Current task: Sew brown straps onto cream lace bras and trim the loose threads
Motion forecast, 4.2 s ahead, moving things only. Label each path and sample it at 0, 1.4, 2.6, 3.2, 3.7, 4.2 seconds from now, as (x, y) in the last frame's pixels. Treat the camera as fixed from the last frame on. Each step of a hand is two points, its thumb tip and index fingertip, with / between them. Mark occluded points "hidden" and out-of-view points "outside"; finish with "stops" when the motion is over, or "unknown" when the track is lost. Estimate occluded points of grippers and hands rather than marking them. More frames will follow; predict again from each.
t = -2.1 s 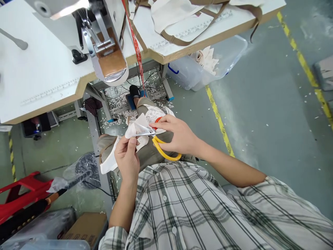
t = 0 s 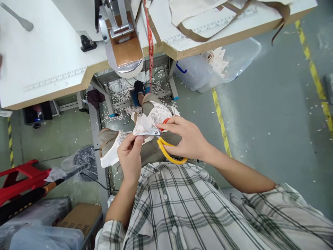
scissors with red and yellow handles: (162, 140) (196, 75) outside stops
cream lace bra with brown straps: (143, 126) (143, 124) (114, 101) (129, 101) (128, 96) (131, 97)
small thread snips on red cord: hidden hidden (228, 91) (140, 102) (132, 104) (135, 105)
left hand: (141, 136)/(141, 133) (135, 131)/(135, 132) (73, 87)/(86, 104) (111, 97)/(117, 105) (112, 98)/(117, 104) (117, 101)/(122, 107)
right hand: (162, 143)/(154, 127) (190, 86)/(194, 65) (239, 66)/(233, 69) (131, 104)/(134, 111) (125, 103)/(132, 115) (128, 106)/(136, 116)

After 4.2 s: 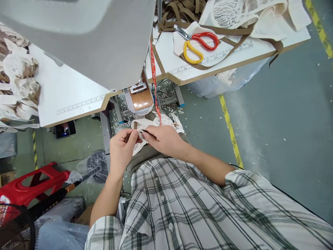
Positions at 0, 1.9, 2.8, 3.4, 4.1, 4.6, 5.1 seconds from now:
cream lace bra with brown straps: (146, 127) (148, 137) (151, 141) (138, 115) (138, 112) (139, 111) (140, 109)
small thread snips on red cord: (148, 133) (230, 95) hidden hidden hidden hidden hidden
left hand: (136, 131)/(138, 134) (133, 135)/(134, 140) (139, 151)/(151, 126) (150, 129)/(141, 104) (143, 121)/(133, 103) stops
right hand: (144, 134)/(149, 140) (226, 94)/(230, 89) (161, 120)/(161, 127) (143, 89)/(145, 86) (137, 73)/(137, 75) (136, 73)/(138, 76) (137, 71)/(136, 74)

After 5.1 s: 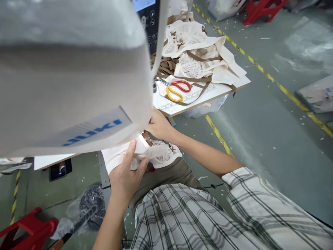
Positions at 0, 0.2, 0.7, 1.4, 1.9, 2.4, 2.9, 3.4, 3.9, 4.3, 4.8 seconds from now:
scissors with red and yellow handles: (174, 88) (174, 88) (174, 88) (174, 88) (174, 88) (174, 88) (174, 88) (174, 88) (172, 94) (174, 93) (184, 95)
cream lace bra with brown straps: (142, 149) (141, 150) (141, 152) (140, 151) (157, 161) (171, 166) (163, 173) (161, 161) (153, 171) (148, 174) (147, 174)
left hand: (144, 157)/(133, 143) (145, 157)/(134, 142) (144, 157)/(132, 144) (141, 156)/(129, 142) (171, 184)/(150, 163) (161, 190)/(167, 175) (155, 195)/(162, 203) (154, 183)/(159, 189) (144, 180)/(146, 180) (142, 182)/(145, 186) (141, 182)/(145, 186)
right hand: (137, 120)/(135, 121) (146, 122)/(144, 122) (151, 143)/(154, 140) (150, 149)/(153, 141) (157, 155)/(156, 157) (168, 187)/(176, 187) (167, 191)/(165, 191) (158, 183)/(158, 183) (172, 92)/(180, 94) (171, 95)/(180, 84) (177, 102)/(189, 83)

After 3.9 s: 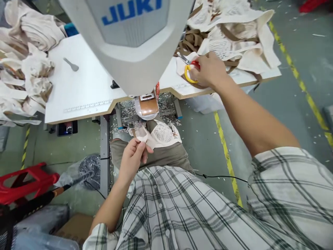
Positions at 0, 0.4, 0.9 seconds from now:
scissors with red and yellow handles: (190, 68) (194, 68) (206, 69)
right hand: (191, 66)/(199, 71) (188, 71)/(201, 60) (194, 78)/(212, 59)

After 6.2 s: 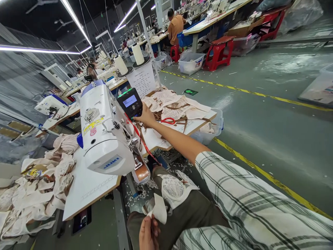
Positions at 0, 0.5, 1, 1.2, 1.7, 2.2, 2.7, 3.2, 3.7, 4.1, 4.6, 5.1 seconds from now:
scissors with red and yellow handles: hidden (165, 127) (183, 141) (186, 196) (171, 213) (171, 212) (170, 211) (170, 214) (178, 207) (172, 212) (170, 214) (169, 215)
cream lace bra with brown straps: hidden (158, 202) (152, 206) (152, 204) (151, 206) (152, 204) (153, 201) (155, 201) (155, 202) (154, 202) (154, 203) (155, 204)
right hand: (134, 118)/(140, 101) (164, 131)/(168, 124) (180, 150)/(177, 136) (196, 213)/(174, 188) (182, 232)/(159, 204) (173, 222)/(161, 202) (170, 219)/(160, 201) (171, 222)/(160, 203) (178, 214)/(169, 197) (173, 219)/(163, 202) (170, 221)/(160, 203) (170, 223)/(160, 206)

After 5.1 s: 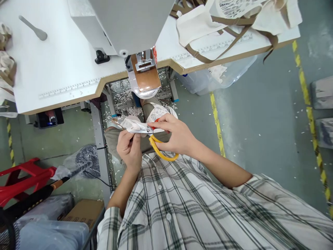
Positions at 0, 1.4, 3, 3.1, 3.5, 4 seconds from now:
scissors with red and yellow handles: (154, 135) (158, 135) (184, 27) stops
cream lace bra with brown straps: (145, 123) (144, 120) (148, 121) (149, 121) (151, 119) (151, 118)
small thread snips on red cord: hidden hidden (205, 102) (216, 106) (176, 113) (146, 131)
left hand: (138, 133)/(140, 132) (134, 132)/(136, 130) (120, 124)/(122, 122) (121, 124)/(123, 122) (125, 123)/(126, 121) (129, 124)/(130, 122)
right hand: (154, 141)/(147, 126) (157, 140)/(152, 125) (192, 88)/(188, 84) (201, 88)/(197, 84) (179, 111)/(177, 113) (139, 131)/(144, 137)

